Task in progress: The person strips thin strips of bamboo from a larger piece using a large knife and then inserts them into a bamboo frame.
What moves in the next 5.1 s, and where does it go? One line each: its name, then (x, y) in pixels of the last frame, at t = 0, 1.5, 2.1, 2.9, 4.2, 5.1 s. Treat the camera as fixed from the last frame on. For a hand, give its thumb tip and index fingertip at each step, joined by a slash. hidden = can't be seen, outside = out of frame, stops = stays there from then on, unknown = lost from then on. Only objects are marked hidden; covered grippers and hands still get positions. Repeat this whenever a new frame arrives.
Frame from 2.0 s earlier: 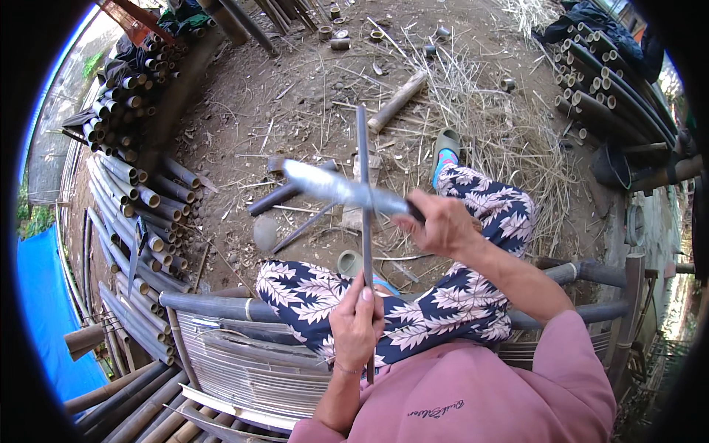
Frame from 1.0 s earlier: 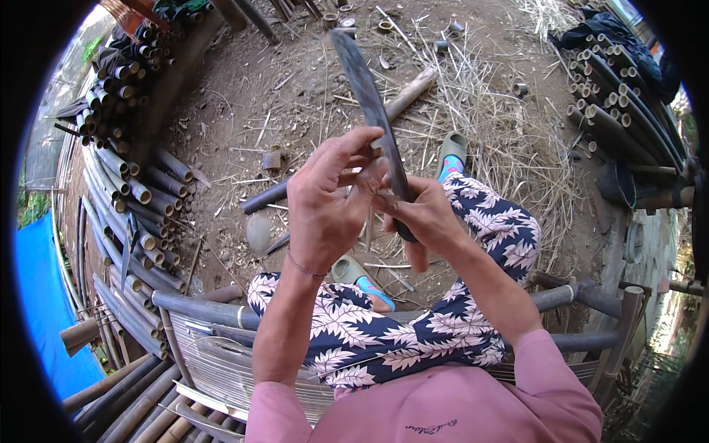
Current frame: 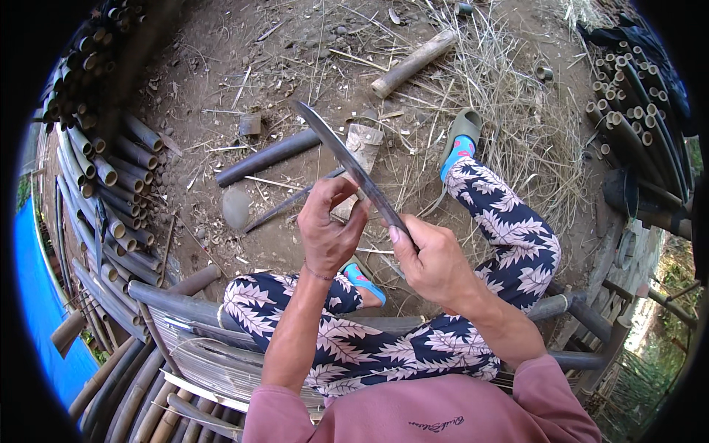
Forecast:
large knife with wooden handle: (366, 183) (334, 177) (346, 183) (351, 170) (345, 181) (409, 166)
long thin bamboo strip: (347, 186) (340, 173) (334, 160) (343, 155) (336, 160) (282, 178)
left hand: (363, 202)/(349, 184) (332, 174)/(340, 199) (291, 161)/(308, 170) (292, 177)/(308, 191) (276, 184)/(296, 197) (310, 191)/(314, 187)
right hand: (394, 233)/(389, 224) (369, 209)/(375, 207) (368, 203)/(374, 201) (365, 190)/(371, 191) (370, 186)/(374, 190) (408, 180)/(406, 182)

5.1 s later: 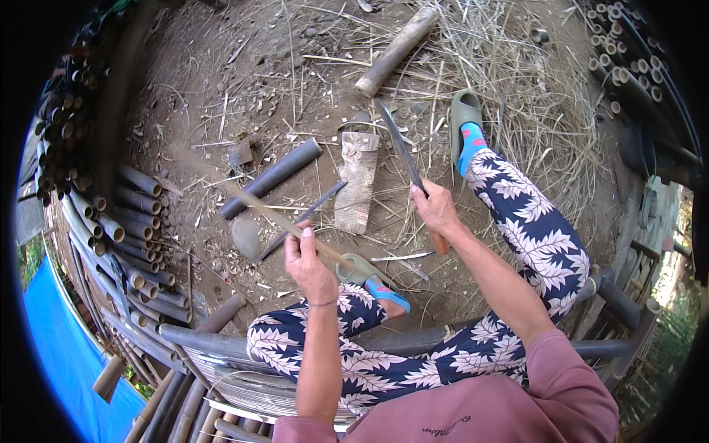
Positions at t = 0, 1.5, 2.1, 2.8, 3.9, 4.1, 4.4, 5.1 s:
large knife with wooden handle: (412, 172) (408, 123) (381, 298) (400, 281) (375, 380) (369, 363) (450, 227) (458, 202)
long thin bamboo strip: (277, 219) (385, 281) (370, 344) (382, 368) (351, 344) (350, 347) (373, 367) (398, 368)
left hand: (309, 227)/(312, 220) (374, 340)/(392, 325) (374, 396)/(379, 385) (380, 422)/(382, 399) (365, 391)/(368, 372) (368, 399)/(367, 379) (375, 417)/(378, 398) (386, 431)/(389, 411)
right hand: (413, 189)/(412, 190) (389, 161)/(393, 164) (401, 329)/(428, 294) (427, 319)/(453, 278) (388, 393)/(410, 356) (388, 376)/(415, 340) (442, 301)/(470, 261) (475, 279)/(484, 238)

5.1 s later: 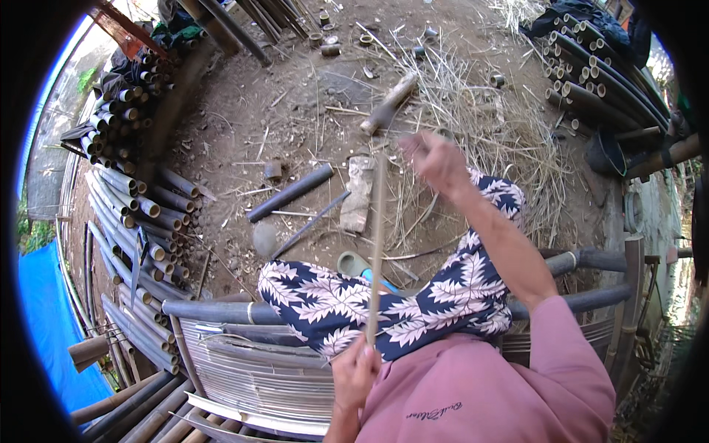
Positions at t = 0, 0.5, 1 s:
large knife with wooden handle: (388, 117) (359, 167) (356, 206)
long thin bamboo strip: (377, 264) (366, 282) (358, 277)
left hand: (368, 348)/(371, 328) (366, 302)/(375, 292) (359, 304)/(370, 302)
right hand: (402, 147)/(416, 152) (360, 196)/(368, 202) (372, 230)/(391, 212)

